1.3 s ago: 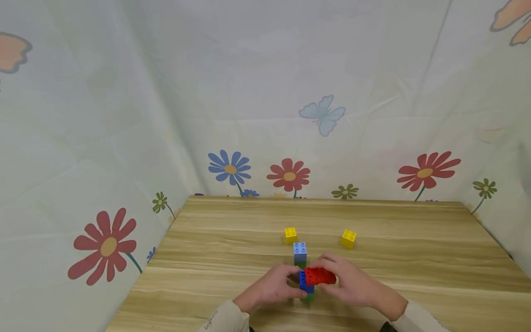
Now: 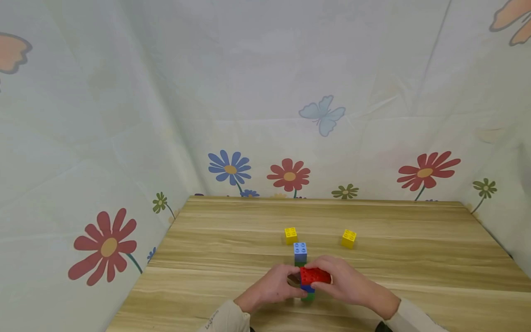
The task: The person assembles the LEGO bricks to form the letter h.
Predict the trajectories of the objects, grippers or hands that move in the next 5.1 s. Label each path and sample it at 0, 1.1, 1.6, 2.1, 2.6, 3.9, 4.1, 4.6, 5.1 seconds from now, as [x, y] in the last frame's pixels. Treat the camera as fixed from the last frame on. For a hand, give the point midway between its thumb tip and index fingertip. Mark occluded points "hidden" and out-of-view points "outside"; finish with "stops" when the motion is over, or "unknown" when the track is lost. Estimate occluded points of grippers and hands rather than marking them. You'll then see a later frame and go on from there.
right hand: [301, 274] [301, 273] [300, 274] [301, 275] [302, 275] [300, 274] [300, 274] [301, 270] [310, 252]

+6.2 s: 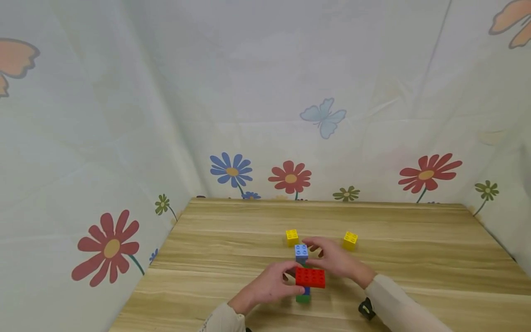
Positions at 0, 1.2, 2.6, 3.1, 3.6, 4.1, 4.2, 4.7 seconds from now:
long red brick: [310, 278] [310, 277] [315, 273] [319, 271] stops
light blue and green brick stack: [301, 255] [319, 256] [336, 282] [334, 284] stops
left hand: [300, 277] [308, 277] [317, 270] [321, 270] stops
right hand: [297, 249] [312, 253] [326, 276] stops

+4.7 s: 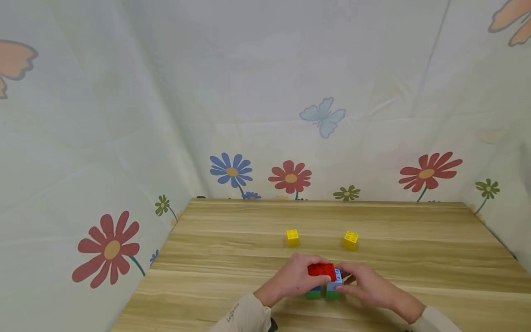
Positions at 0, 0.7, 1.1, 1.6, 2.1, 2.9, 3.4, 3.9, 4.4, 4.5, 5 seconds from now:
left hand: [325, 269] [324, 269] [324, 269] [324, 269] [318, 269] [310, 272] stops
right hand: [324, 278] [324, 278] [325, 278] [324, 278] [324, 278] [342, 256] [343, 237] [342, 234] [340, 237] stops

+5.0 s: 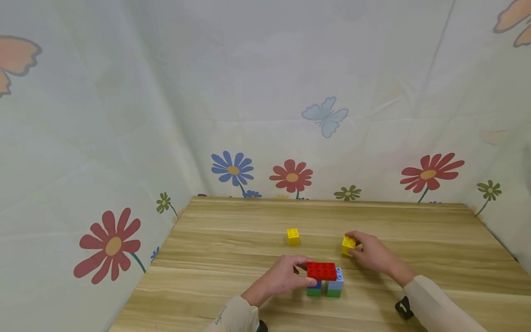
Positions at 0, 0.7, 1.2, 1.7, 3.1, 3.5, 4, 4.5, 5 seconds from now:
yellow square brick: [348, 245] [345, 242] [335, 245] [318, 256] [310, 260] stops
left hand: [311, 270] [311, 270] [311, 270] [310, 269] [305, 268] [303, 265] stops
right hand: [339, 240] [334, 239] [324, 241] [307, 253] [302, 258] stops

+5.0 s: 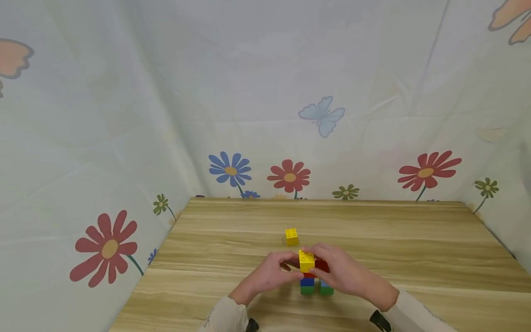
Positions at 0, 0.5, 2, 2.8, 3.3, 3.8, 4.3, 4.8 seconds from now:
right hand: [299, 260] [298, 260] [299, 259] [304, 238] [297, 235] [289, 230] [286, 232] [288, 236]

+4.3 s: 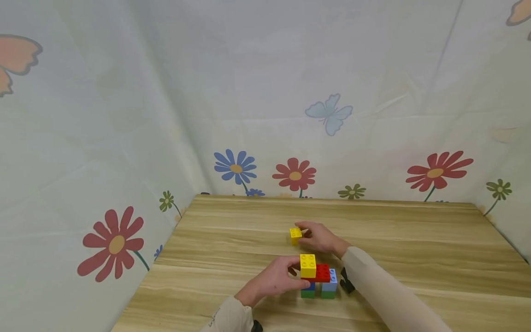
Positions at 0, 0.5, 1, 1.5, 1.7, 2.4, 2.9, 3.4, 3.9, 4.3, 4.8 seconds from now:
yellow square brick: [296, 235] [299, 238] [311, 238] [321, 239] [324, 240] [326, 242] [318, 248] [314, 252] stops
right hand: [291, 231] [293, 235] [303, 236] [312, 236] [315, 235] [316, 236] [309, 243] [306, 249] [304, 252] stops

